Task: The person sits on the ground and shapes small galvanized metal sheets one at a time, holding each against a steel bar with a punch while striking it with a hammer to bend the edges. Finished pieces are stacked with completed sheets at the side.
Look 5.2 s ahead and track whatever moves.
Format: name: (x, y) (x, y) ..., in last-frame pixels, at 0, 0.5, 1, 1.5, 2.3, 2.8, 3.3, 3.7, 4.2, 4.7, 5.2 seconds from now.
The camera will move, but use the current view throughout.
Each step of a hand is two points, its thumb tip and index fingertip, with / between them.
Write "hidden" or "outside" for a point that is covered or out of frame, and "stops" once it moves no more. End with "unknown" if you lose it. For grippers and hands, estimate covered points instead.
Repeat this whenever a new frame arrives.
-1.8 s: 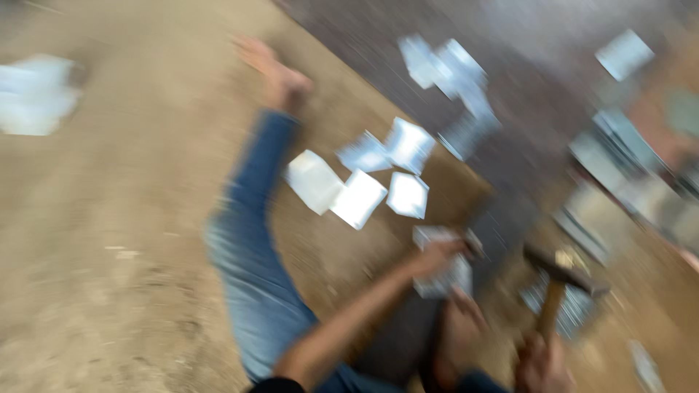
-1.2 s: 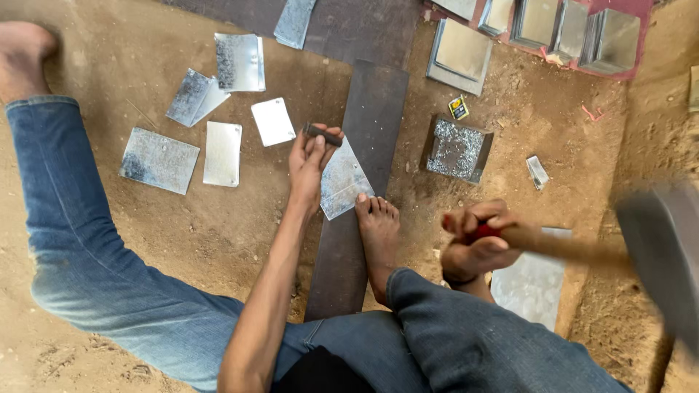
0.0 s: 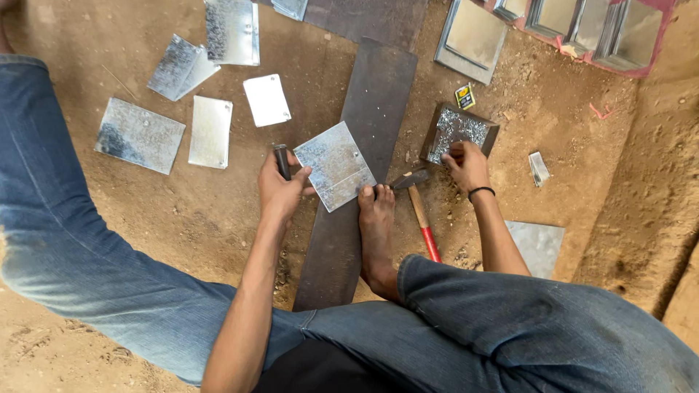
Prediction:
hammer with red-tipped wooden handle: (419, 210) (419, 210) hidden hidden (447, 218) (516, 264) (437, 204) (551, 278) (536, 262) (411, 212) (411, 212)
short steel punch: (282, 160) (267, 168) (273, 165) (278, 162) (358, 155) (360, 156) (362, 161) (330, 128) (269, 166) (206, 159) (112, 192)
square galvanized sheet piece: (334, 166) (319, 175) (326, 169) (339, 164) (341, 166) (341, 166) (341, 166) (341, 166) (341, 166) (239, 143) (143, 136)
left hand: (307, 169)/(293, 162) (292, 176)/(278, 169) (299, 173)/(287, 167) (310, 169)/(292, 163) (353, 162)/(359, 147) (353, 163)/(363, 150) (351, 165)/(359, 149) (333, 133)/(337, 121) (292, 154)/(286, 158) (217, 153)/(217, 152) (119, 164)/(119, 180)
right hand: (447, 153)/(452, 153) (423, 150)/(417, 141) (363, 166)/(362, 158) (382, 168)/(384, 161) (379, 197)/(377, 184) (473, 243)/(455, 238) (439, 244)/(430, 232) (465, 254)/(456, 234) (443, 234)/(436, 223) (404, 210)/(410, 212) (402, 229)/(407, 226)

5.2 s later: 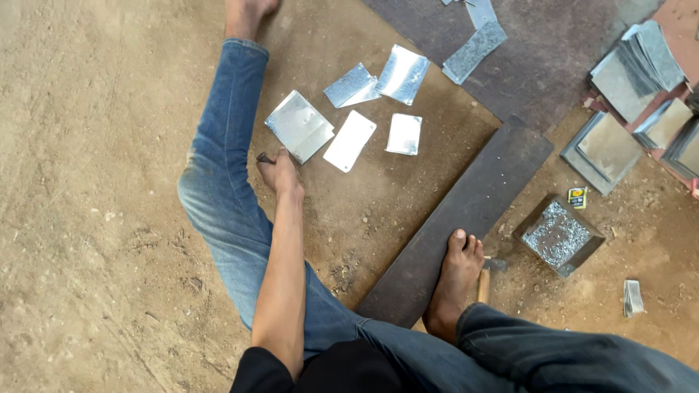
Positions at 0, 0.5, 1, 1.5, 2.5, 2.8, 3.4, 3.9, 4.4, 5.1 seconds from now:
short steel punch: (265, 159) (308, 187) (428, 211) (553, 177) (514, 114) (511, 114) (504, 108) (452, 78) (444, 73) (478, 130)
set of square galvanized sheets: (608, 147) (608, 147) (608, 147) (608, 147) (622, 146) (633, 146) (632, 134) (533, 138) (536, 136) (561, 148)
left hand: (281, 142)/(274, 153) (332, 182)/(319, 191) (453, 208)/(439, 211) (549, 184)/(554, 172) (529, 115)/(519, 110) (528, 114)/(517, 116) (521, 108)/(517, 117) (463, 77)/(468, 86) (455, 68)/(464, 76) (521, 158)/(492, 138)
right hand: (468, 302)/(474, 303) (477, 329)/(480, 325) (467, 251)/(476, 239) (460, 241)/(468, 225) (591, 170)/(641, 127) (597, 167)/(661, 135) (643, 155)/(654, 136) (520, 164)/(556, 115) (519, 167)/(565, 111) (589, 144)/(588, 127)

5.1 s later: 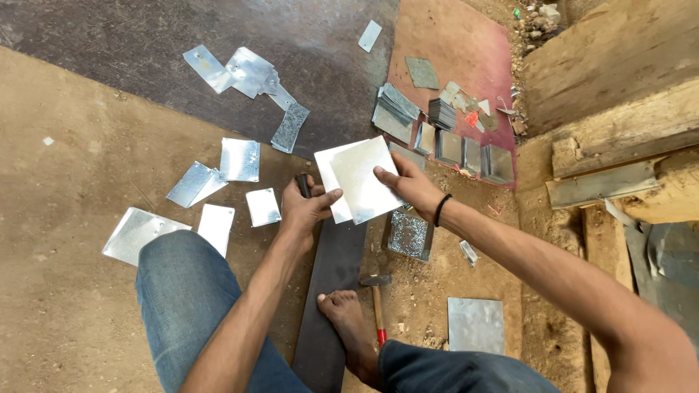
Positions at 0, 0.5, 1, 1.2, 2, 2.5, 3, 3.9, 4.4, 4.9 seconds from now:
short steel punch: (304, 186) (245, 173) (284, 185) (285, 187) (276, 189) (287, 191) (307, 190) (323, 210) (330, 219) (335, 222)
set of square galvanized sheets: (358, 180) (284, 139) (327, 156) (330, 164) (317, 164) (332, 165) (349, 183) (356, 203) (364, 212) (369, 211)
left hand: (340, 195)/(315, 188) (286, 170)/(258, 160) (318, 188)/(297, 180) (319, 189)/(299, 178) (309, 189)/(288, 178) (321, 195)/(300, 190) (333, 195)/(309, 172) (333, 211)/(328, 193) (337, 219)/(337, 198) (338, 218)/(339, 211)
right hand: (372, 172)/(367, 162) (363, 196)/(382, 184) (381, 189)/(375, 186) (370, 188)/(361, 187) (385, 183)/(389, 183) (370, 183)/(363, 168) (374, 208)/(375, 196) (372, 232)/(374, 223) (374, 242)/(390, 228) (378, 232)/(383, 222)

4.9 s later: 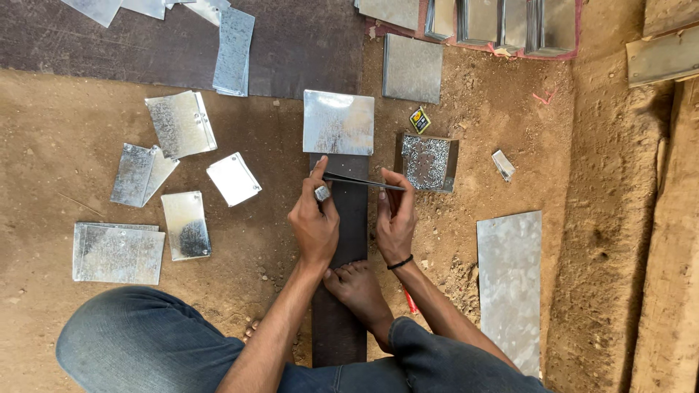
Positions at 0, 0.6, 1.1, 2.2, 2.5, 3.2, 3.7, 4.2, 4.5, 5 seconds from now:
hammer with red-tipped wooden handle: (410, 299) (410, 299) (410, 299) (410, 299) (410, 299) (410, 299) (404, 292) (401, 287) outside outside
short steel punch: (322, 194) (313, 205) (295, 211) (266, 244) (261, 247) (259, 248) (248, 247) (326, 213) (335, 218) (333, 215)
set of square galvanized sheets: (363, 181) (355, 185) (349, 201) (315, 236) (315, 238) (313, 237) (320, 236) stops
left hand: (325, 186)/(324, 179) (310, 204)/(316, 181) (309, 202)/(302, 199) (295, 246)/(274, 242) (290, 246)/(269, 237) (288, 247)/(269, 239) (283, 242)/(250, 232) (330, 222)/(333, 207) stops
right hand: (383, 191)/(389, 174) (376, 190)/(377, 183) (365, 215)/(368, 208) (416, 180)/(419, 180) (426, 176)/(428, 175) (343, 228)/(343, 221) (363, 228)/(365, 221) (393, 267)/(396, 272) (431, 304)/(430, 288) (463, 320)/(455, 300)

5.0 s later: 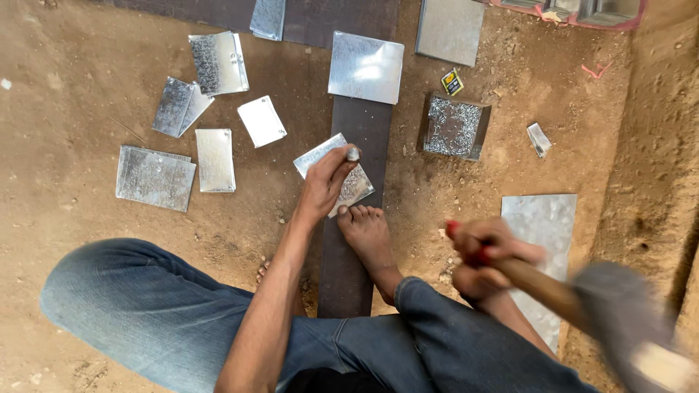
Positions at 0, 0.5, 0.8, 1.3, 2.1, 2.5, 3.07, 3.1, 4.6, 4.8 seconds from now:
hammer with red-tipped wooden handle: (568, 300) (434, 230) (612, 314) (440, 198) (412, 213) (412, 213) (412, 213) (412, 213) (477, 239) (404, 206)
short steel punch: (352, 155) (359, 164) (342, 144) (294, 157) (296, 182) (287, 187) (286, 188) (287, 189) (352, 160) (361, 166)
left hand: (352, 164)/(355, 151) (356, 170)/(360, 155) (346, 152)/(350, 141) (296, 150)/(298, 149) (314, 186)/(301, 183) (307, 189)/(296, 186) (307, 192)/(297, 188) (307, 192)/(298, 189) (351, 168)/(356, 154) (357, 169)/(362, 155)
right hand: (467, 253)/(463, 237) (432, 241)/(430, 222) (539, 276)/(509, 247) (439, 216)/(449, 213) (453, 138)/(456, 138) (360, 173)/(360, 166) (361, 175)/(361, 171) (361, 175)/(362, 171) (346, 220)/(340, 207) (389, 231)/(391, 228)

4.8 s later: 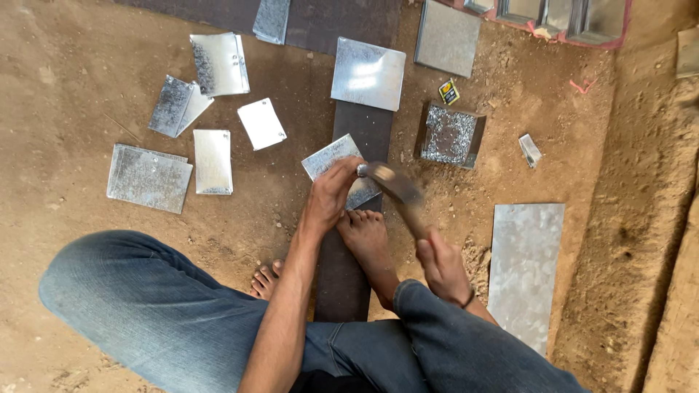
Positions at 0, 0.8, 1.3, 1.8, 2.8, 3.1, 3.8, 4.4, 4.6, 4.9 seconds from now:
hammer with red-tipped wooden handle: (408, 210) (416, 194) (414, 200) (393, 191) (393, 241) (405, 245) stops
short steel punch: (362, 170) (361, 164) (357, 159) (318, 149) (107, 206) (109, 221) (280, 123) (288, 124) (302, 121) (278, 120)
set of square galvanized sheets: (341, 172) (341, 172) (341, 172) (341, 172) (137, 170) (128, 174) (134, 173) stops
bunch of square galvanized sheets: (368, 74) (368, 74) (368, 74) (368, 74) (368, 74) (368, 74) (360, 71) (372, 82) (368, 120) (350, 132)
left hand: (357, 173)/(364, 160) (351, 172)/(359, 155) (348, 166)/(352, 151) (314, 157)/(316, 145) (125, 197)/(117, 193) (128, 197)/(114, 205) (306, 118)/(294, 125) (322, 120)/(303, 125) (337, 121)/(315, 119) (324, 122)/(302, 116)
right hand: (389, 235)/(391, 233) (432, 231)/(434, 233) (413, 224)/(423, 218) (411, 221)/(413, 226) (345, 223)/(348, 222) (407, 220)/(412, 209) (363, 107)/(373, 33) (375, 91)/(391, 54) (378, 110)/(385, 88) (383, 127)/(384, 113)

